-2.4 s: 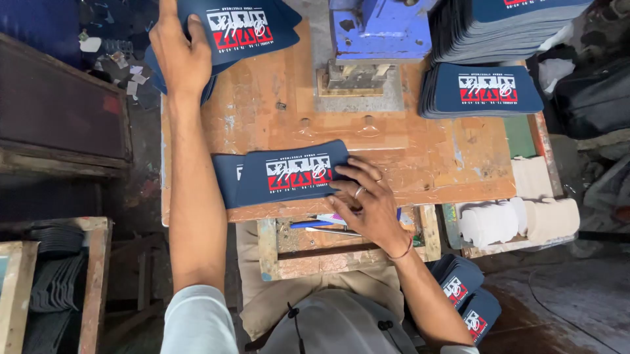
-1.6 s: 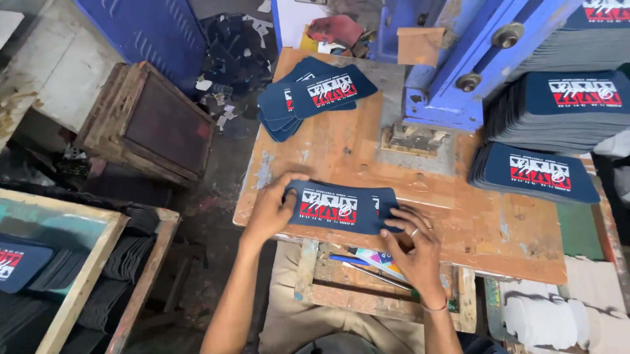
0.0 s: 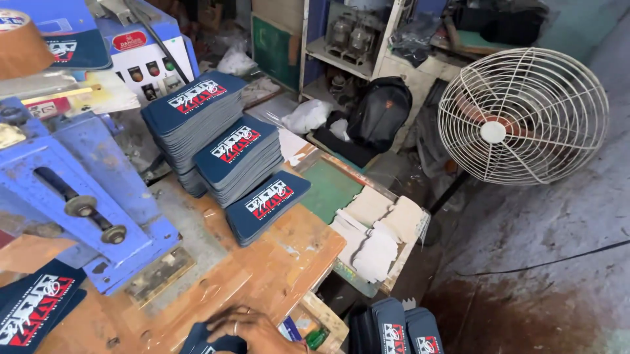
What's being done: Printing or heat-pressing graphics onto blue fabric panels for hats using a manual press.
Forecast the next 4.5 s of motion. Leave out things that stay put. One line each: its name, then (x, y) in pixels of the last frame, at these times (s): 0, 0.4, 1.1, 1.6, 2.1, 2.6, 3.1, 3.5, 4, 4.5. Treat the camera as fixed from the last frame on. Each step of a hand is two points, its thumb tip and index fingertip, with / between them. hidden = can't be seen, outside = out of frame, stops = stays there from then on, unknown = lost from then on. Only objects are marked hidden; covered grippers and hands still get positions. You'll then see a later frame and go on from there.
thin stack of navy printed panels: (212, 344) outside (194, 346) (280, 243) stops
thick stack of navy printed panels: (34, 307) (34, 307) (34, 307) (34, 307) (13, 328) outside outside outside outside outside
right hand: (226, 352)/(212, 339) (212, 348)/(200, 318) (218, 324)/(221, 308) (298, 235)/(300, 207) (238, 335)/(231, 319) outside/(177, 310) outside/(154, 346) outside outside/(174, 342) (283, 219)/(261, 206)

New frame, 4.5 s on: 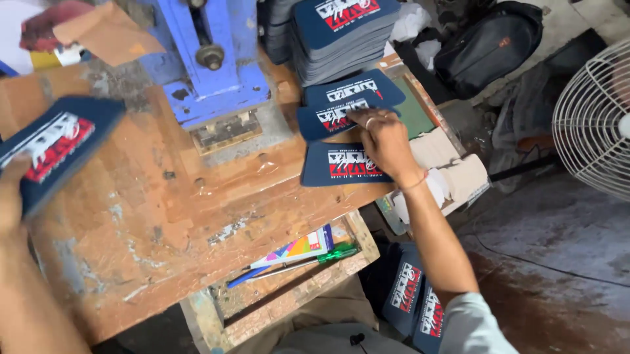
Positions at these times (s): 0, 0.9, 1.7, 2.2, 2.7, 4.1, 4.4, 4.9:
thick stack of navy printed panels: (51, 148) (61, 120) stops
navy printed fabric panel: (337, 117) (228, 134) (237, 135) (236, 132) (238, 134) (229, 133) stops
left hand: (27, 162)/(34, 155) (179, 150)/(168, 128) (184, 160)/(177, 123) (186, 163)/(178, 123) (188, 165)/(181, 125) (59, 99)/(23, 78) (74, 109)/(45, 81) (180, 126)/(173, 109)
right hand: (365, 131)/(350, 108) (208, 207)/(197, 161) (223, 203)/(223, 169) (221, 204)/(221, 170) (225, 204)/(223, 169) (354, 176)/(358, 146) stops

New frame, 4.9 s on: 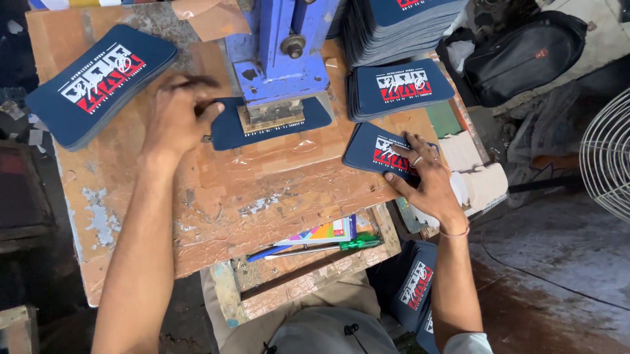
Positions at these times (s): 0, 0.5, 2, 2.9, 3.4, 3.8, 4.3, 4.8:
navy printed fabric panel: (271, 120) (273, 107) (108, 81) stops
navy printed fabric panel: hidden (386, 102) (270, 116) stops
navy printed fabric panel: hidden hidden hidden hidden hidden outside (101, 41) (127, 72)
left hand: (219, 105)/(214, 86) (232, 98)/(226, 85) (221, 140)/(214, 99) (199, 104)/(191, 76) outside outside (64, 83)/(53, 51) (85, 97)/(87, 68)
right hand: (388, 175)/(395, 147) (394, 126)/(379, 107) (250, 189)/(251, 153) (261, 220)/(256, 176) (276, 243)/(271, 210) (276, 245)/(270, 212) (271, 245)/(267, 213) (269, 244)/(267, 213)

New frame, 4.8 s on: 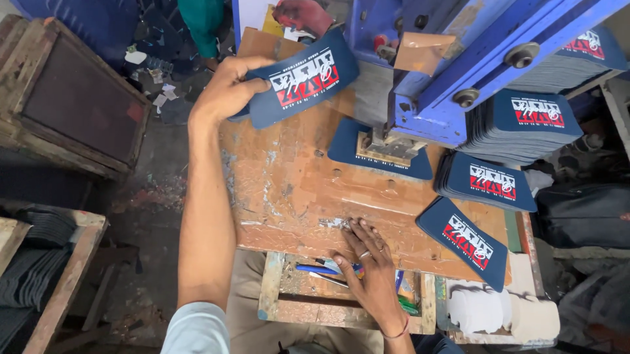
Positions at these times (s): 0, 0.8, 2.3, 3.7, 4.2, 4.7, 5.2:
navy printed fabric panel: (380, 150) (380, 150) (339, 141) (297, 89) stops
navy printed fabric panel: (301, 81) (351, 192) (359, 214) (371, 155) stops
left hand: (265, 86)/(277, 68) (321, 178)/(339, 171) (313, 123)/(311, 113) (320, 159)/(324, 135) (318, 161)/(322, 130) stops
right hand: (336, 257)/(345, 230) (394, 210)/(397, 193) (414, 220)/(415, 207) (332, 192)/(345, 162) (338, 191)/(350, 165) (355, 187)/(361, 192) (348, 191)/(358, 199)

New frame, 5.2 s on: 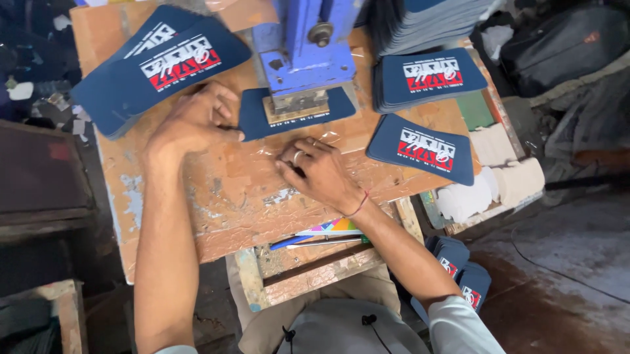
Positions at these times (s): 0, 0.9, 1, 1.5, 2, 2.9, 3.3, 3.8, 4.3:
left hand: (241, 141)/(233, 102) (224, 148)/(223, 124) (227, 145)/(225, 125) (226, 153)/(223, 146) (225, 131)/(224, 123) (231, 132)/(232, 122) (230, 129)/(232, 122) (245, 123)/(243, 95) (247, 111)/(243, 82)
right hand: (280, 165)/(296, 167) (297, 148)/(293, 133) (297, 149)/(293, 134) (297, 150)/(293, 135) (269, 152)/(254, 126) (274, 152)/(252, 128) (275, 152)/(251, 128) (345, 121)/(343, 112) (347, 127)/(339, 116)

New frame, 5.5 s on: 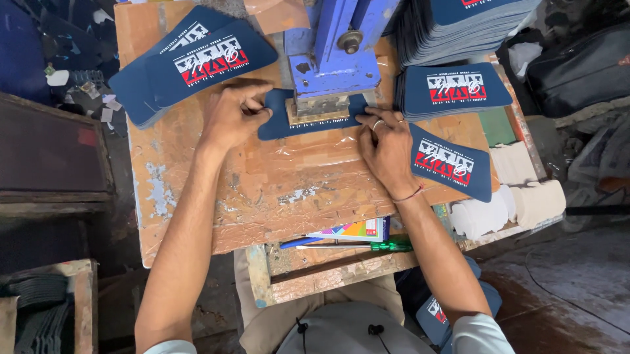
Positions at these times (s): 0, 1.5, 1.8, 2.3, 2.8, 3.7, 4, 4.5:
left hand: (266, 115)/(269, 86) (268, 114)/(269, 84) (264, 110)/(259, 78) (249, 169)/(240, 149) (266, 164)/(256, 145) (250, 134)/(253, 120) (252, 130)/(252, 122) (249, 126)/(248, 118)
right hand: (366, 128)/(359, 118) (367, 129)/(363, 118) (369, 129)/(364, 116) (376, 128)/(372, 118) (375, 131)/(370, 121) (346, 178)/(345, 170) (346, 178)/(343, 168) (297, 149)/(270, 122)

